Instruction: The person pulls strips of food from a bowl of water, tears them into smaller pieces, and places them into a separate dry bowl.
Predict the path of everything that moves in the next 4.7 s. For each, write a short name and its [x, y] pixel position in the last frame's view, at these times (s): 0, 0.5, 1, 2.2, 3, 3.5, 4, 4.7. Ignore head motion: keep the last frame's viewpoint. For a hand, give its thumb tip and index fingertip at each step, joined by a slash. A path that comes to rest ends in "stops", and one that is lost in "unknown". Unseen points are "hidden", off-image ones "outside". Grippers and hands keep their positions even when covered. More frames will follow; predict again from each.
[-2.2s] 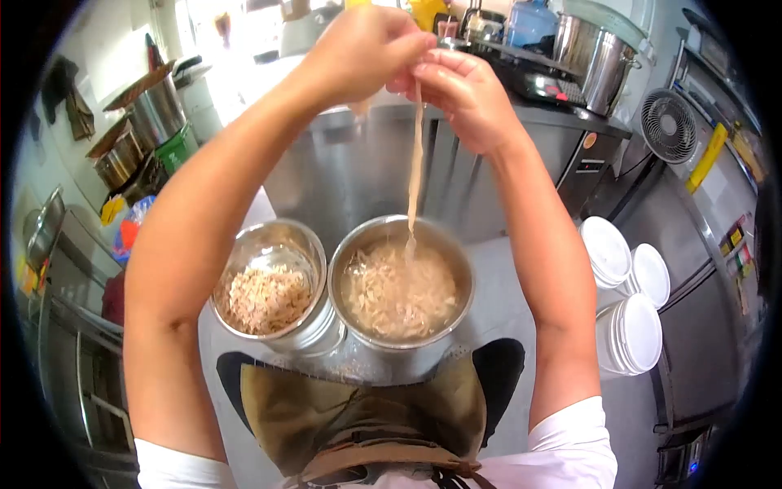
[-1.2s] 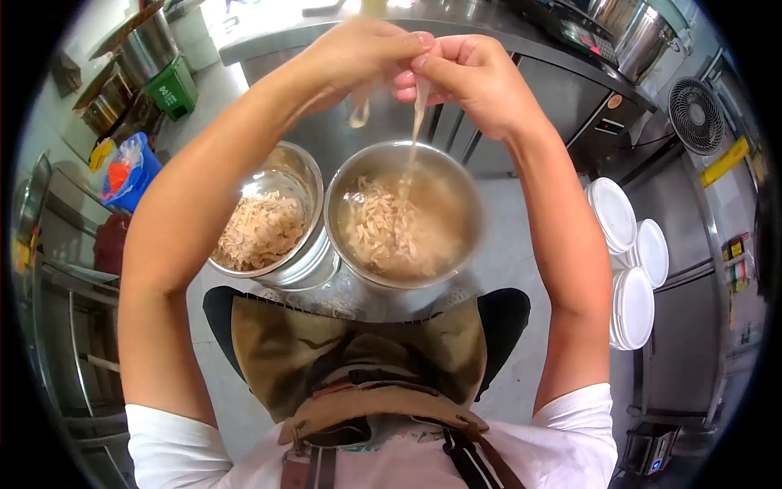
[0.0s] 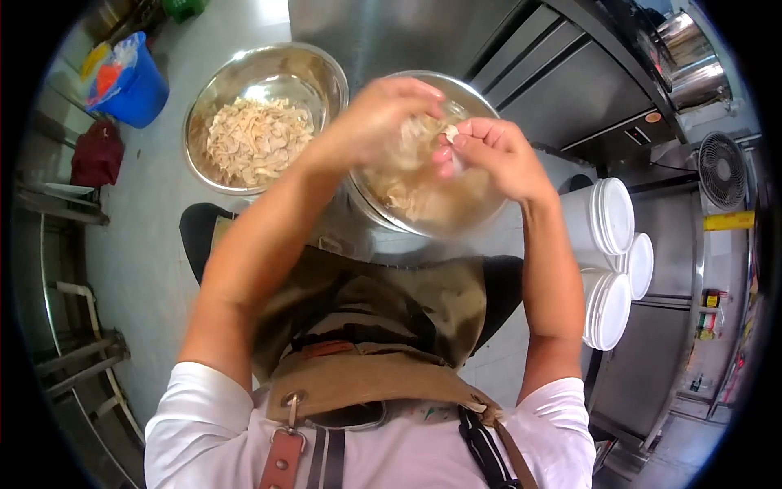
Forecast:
long pale food strip: [447, 134] [426, 156] [397, 206] hidden [486, 13] outside outside hidden
left hand: [431, 92]/[435, 97] [418, 157]/[416, 169] [415, 174]/[420, 182] [340, 164]/[331, 165] [480, 9]/outside unknown
right hand: [458, 140]/[441, 143] [445, 151]/[441, 149] [425, 180]/[429, 177] [321, 242]/[323, 239] [471, 23]/[442, 37] unknown

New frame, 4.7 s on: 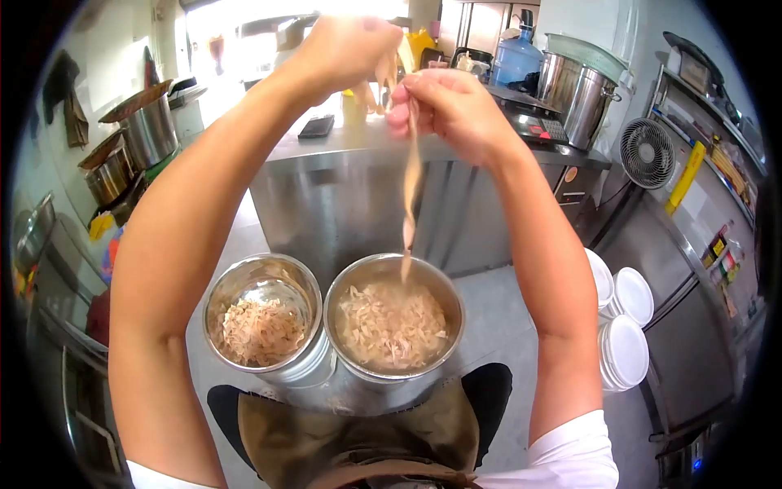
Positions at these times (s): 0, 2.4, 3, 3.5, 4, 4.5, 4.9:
long pale food strip: [412, 116] hidden [401, 165] [358, 236] [375, 288] [328, 286] [274, 287]

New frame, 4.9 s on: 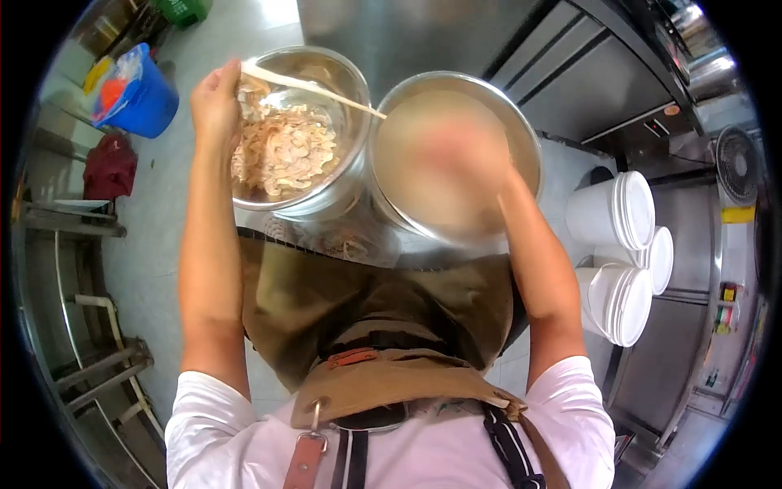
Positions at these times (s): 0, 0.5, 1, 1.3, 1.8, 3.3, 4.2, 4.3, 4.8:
long pale food strip: [305, 87] [244, 151] hidden hidden hidden hidden hidden hidden hidden
long pale food strip: hidden [425, 122] [445, 122] [537, 53] [580, 73] [473, 180] hidden hidden hidden
left hand: [234, 63]/[244, 69] [237, 131]/[235, 135] [387, 117]/[385, 109] [517, 79]/[511, 59] [593, 70]/[583, 70] [456, 175]/[470, 182] [457, 185]/[468, 187] [454, 190]/[461, 197] [447, 189]/[445, 200]
right hand: [430, 139]/[432, 141] [426, 121]/[431, 127] [473, 89]/[471, 92] outside/[593, 8] [636, 68]/[628, 68] [484, 164]/[481, 163] [466, 195]/[459, 197] [461, 199]/[456, 198] [449, 211]/[451, 209]

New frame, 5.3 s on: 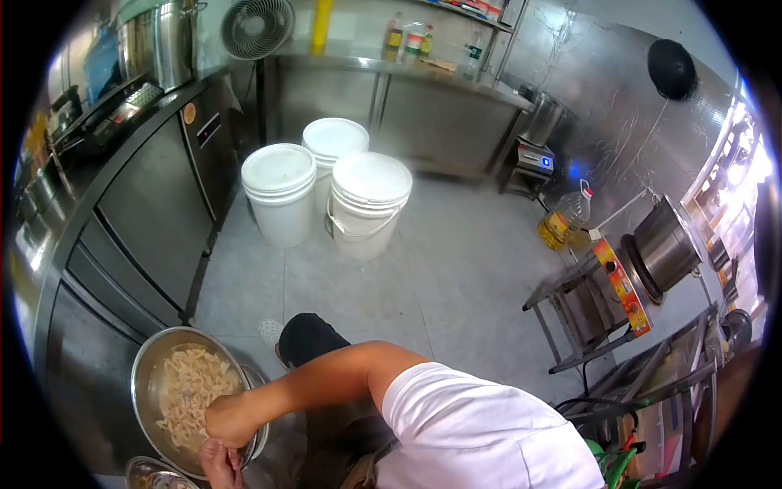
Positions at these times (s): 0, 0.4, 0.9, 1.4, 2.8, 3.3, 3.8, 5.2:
left hand: [219, 441]/[219, 433] [222, 442]/[225, 438] [188, 464]/[191, 459] [193, 469]/[167, 448] unknown
right hand: [230, 440]/[230, 432] [230, 450]/[228, 441] outside/[271, 488] outside/[258, 487] unknown

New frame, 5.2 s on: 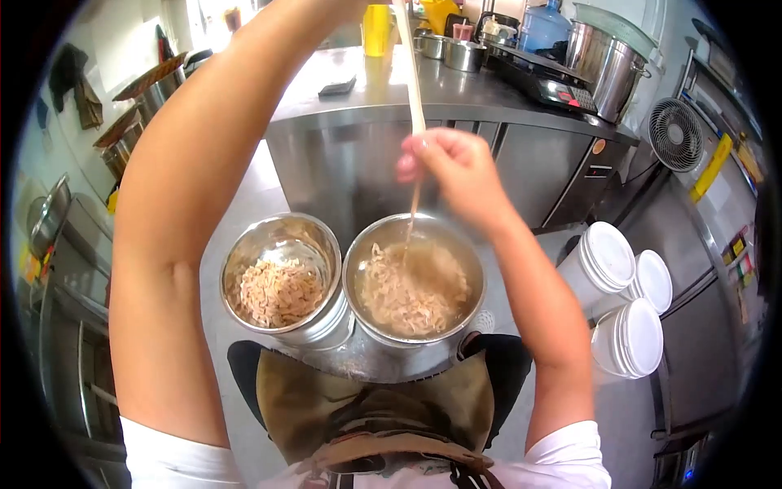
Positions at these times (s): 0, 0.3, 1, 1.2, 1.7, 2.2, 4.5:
long pale food strip: [417, 122] [413, 142] [431, 89] [419, 139] [409, 181] [401, 192] hidden
left hand: outside outside/[381, 3] [423, 35]/[422, 33] [421, 84]/[425, 79] [416, 131]/[406, 137] [390, 137]/[378, 148] unknown
right hand: [417, 141]/[403, 148] [416, 159]/[405, 166] [423, 28]/[406, 42] [420, 85]/[402, 88] [405, 145]/[394, 137] [394, 179]/[389, 172] unknown

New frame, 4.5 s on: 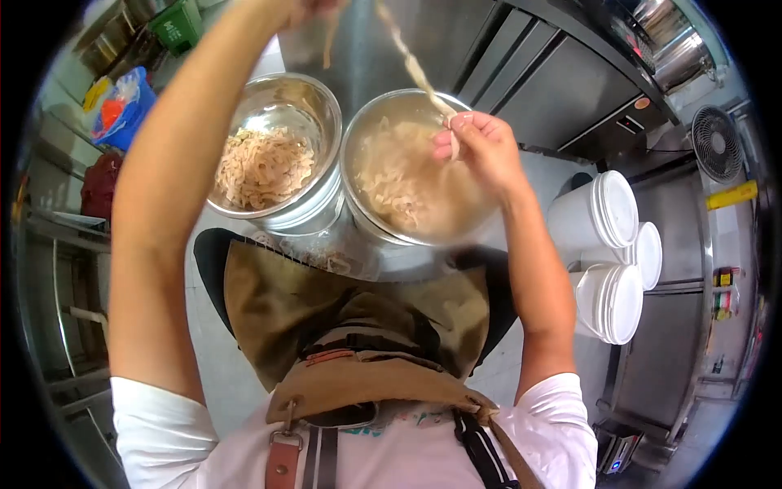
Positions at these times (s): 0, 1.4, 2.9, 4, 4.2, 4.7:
long pale food strip: hidden hidden [438, 76] [468, 103] [465, 96] [467, 111]

